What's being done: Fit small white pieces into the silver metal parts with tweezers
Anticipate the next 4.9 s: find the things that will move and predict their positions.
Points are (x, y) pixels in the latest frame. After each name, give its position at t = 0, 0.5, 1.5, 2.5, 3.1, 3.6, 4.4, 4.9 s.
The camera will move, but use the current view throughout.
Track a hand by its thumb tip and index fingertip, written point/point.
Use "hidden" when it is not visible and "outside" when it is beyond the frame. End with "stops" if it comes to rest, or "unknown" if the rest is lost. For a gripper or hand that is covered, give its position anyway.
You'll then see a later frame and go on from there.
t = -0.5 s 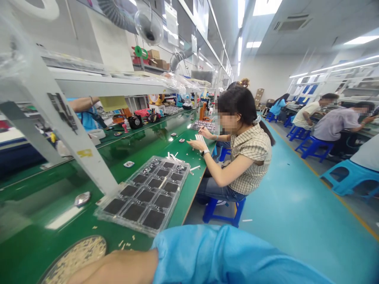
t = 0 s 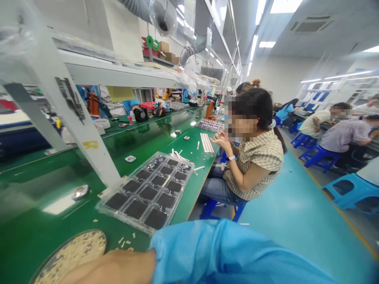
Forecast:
black tweezers: hidden outside outside (87, 283) (95, 283) outside outside outside
silver housing with purple rim: (80, 192) (80, 192) (80, 192) (57, 209) outside outside outside outside

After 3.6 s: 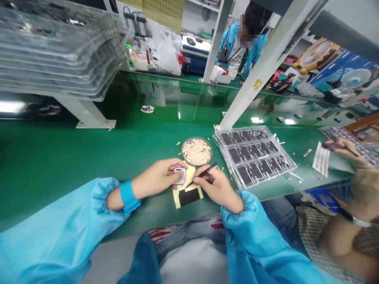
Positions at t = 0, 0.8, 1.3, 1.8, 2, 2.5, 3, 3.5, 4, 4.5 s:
black tweezers: (201, 174) (208, 174) (210, 175) (207, 179) (210, 179) (211, 184) (212, 180) (210, 176) (294, 159) (301, 153)
silver housing with purple rim: (179, 175) (180, 176) (180, 177) (179, 177) (179, 176) (183, 182) (184, 184) (178, 187) (176, 181) (174, 174)
left hand: (187, 175)/(188, 171) (187, 173)/(190, 170) (183, 175)/(189, 170) (181, 177)/(188, 170) (186, 176)/(190, 170) (191, 180)/(192, 173) (192, 182)/(195, 175) (196, 187)/(195, 180) unknown
right hand: (194, 180)/(195, 177) (198, 176)/(199, 173) (198, 180)/(199, 174) (195, 184)/(196, 179) (199, 184)/(203, 182) (199, 186)/(199, 182) (200, 181)/(201, 180) (205, 179)/(205, 176) (288, 156)/(294, 165) (287, 153)/(289, 155)

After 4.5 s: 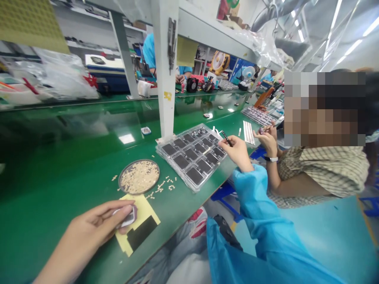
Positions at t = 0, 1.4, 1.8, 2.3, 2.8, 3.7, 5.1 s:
black tweezers: (226, 139) (150, 189) (150, 189) (149, 189) (147, 189) (147, 191) (140, 203)
silver housing with purple rim: (126, 216) (110, 212) (108, 213) (105, 213) (104, 215) (107, 218) (104, 218)
left hand: (132, 207)/(132, 203) (127, 215)/(132, 192) (129, 214)/(131, 192) (130, 212)/(132, 193) (131, 212)/(133, 191) (131, 212)/(136, 199) (129, 212)/(135, 201)
right hand: (218, 143)/(221, 143) (134, 207)/(141, 208) (135, 206)/(143, 209) (135, 204)/(142, 209) (130, 209)/(137, 197) (124, 212)/(136, 209) (132, 212)/(131, 206)

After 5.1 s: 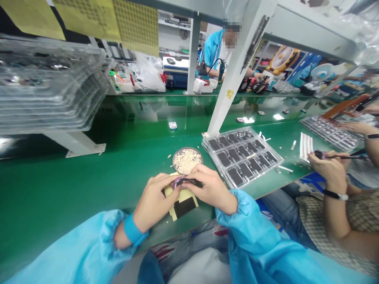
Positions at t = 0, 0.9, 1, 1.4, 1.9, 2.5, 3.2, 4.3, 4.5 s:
black tweezers: (191, 181) (211, 177) (212, 175) (212, 173) (193, 185) (205, 180) (201, 188) (202, 194) (202, 194)
silver housing with purple rim: (178, 182) (145, 134) (143, 134) (135, 136) (115, 139) stops
silver housing with blue rim: (173, 125) (173, 125) (173, 125) (170, 123) (170, 180) (170, 188) stops
left hand: (179, 185)/(184, 179) (145, 131)/(141, 129) (152, 127)/(145, 122) (166, 130)/(169, 124) (180, 170)/(177, 173) (180, 186)/(178, 183) (179, 185)/(179, 182) (175, 189)/(178, 182) (175, 188)/(178, 182)
right hand: (185, 186)/(183, 181) (205, 177)/(201, 182) (207, 176)/(202, 182) (205, 175)/(203, 181) (185, 195)/(186, 190) (194, 185)/(197, 183) (188, 191)/(187, 188) (188, 199)/(188, 195) (188, 199)/(188, 195)

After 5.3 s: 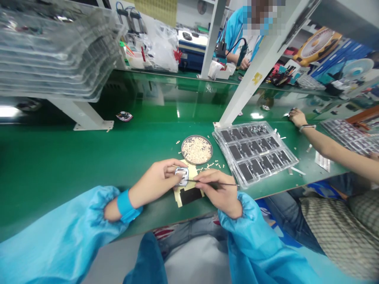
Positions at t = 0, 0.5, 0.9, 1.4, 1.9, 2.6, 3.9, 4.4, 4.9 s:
black tweezers: (212, 183) (211, 182) (213, 177) (288, 135) (261, 120) (227, 165) (209, 165) (212, 166) (207, 165)
silver housing with blue rim: (182, 176) (185, 181) (191, 184) (197, 179) (190, 177) (193, 180) (195, 170) stops
small dark circuit board: hidden hidden hidden hidden (261, 127) (220, 173) (196, 171) stops
left hand: (187, 176)/(188, 169) (191, 184)/(194, 175) (192, 188)/(194, 180) (195, 179)/(188, 168) (189, 176)/(184, 169) (192, 170)/(188, 172) (190, 176)/(190, 161) (192, 177)/(189, 161) (196, 177)/(194, 165)
right hand: (197, 186)/(202, 183) (194, 186)/(197, 181) (196, 181)/(199, 179) (278, 134)/(276, 138) (253, 130)/(259, 126) (213, 175)/(212, 171) (197, 171)/(199, 179) (195, 173)/(201, 173) (191, 174)/(195, 166)

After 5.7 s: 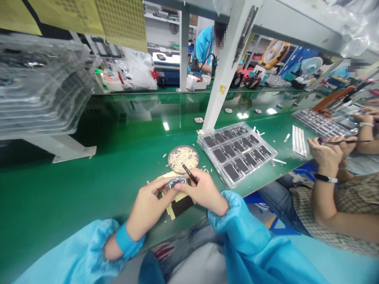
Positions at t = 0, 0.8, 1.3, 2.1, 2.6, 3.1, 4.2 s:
black tweezers: (189, 174) (196, 170) (186, 182) (189, 171) (207, 171) (209, 171) (201, 181)
silver housing with blue rim: (177, 183) (176, 184) (173, 184) (172, 182) (139, 133) (127, 134) (127, 134)
small silver metal housing: (199, 120) (199, 120) (199, 120) (199, 120) (199, 120) hidden (174, 192)
small dark circuit board: (177, 184) (177, 184) (174, 184) (173, 182) (139, 133) (127, 133) (127, 133)
left hand: (177, 188)/(179, 181) (176, 187)/(178, 180) (174, 186)/(178, 181) (172, 184)/(175, 179) (146, 130)/(141, 128) unknown
right hand: (175, 187)/(182, 182) (187, 174)/(187, 175) (180, 186)/(178, 182) (183, 175)/(183, 173) (200, 172)/(198, 175) (203, 171)/(200, 179) (188, 190)/(188, 184)

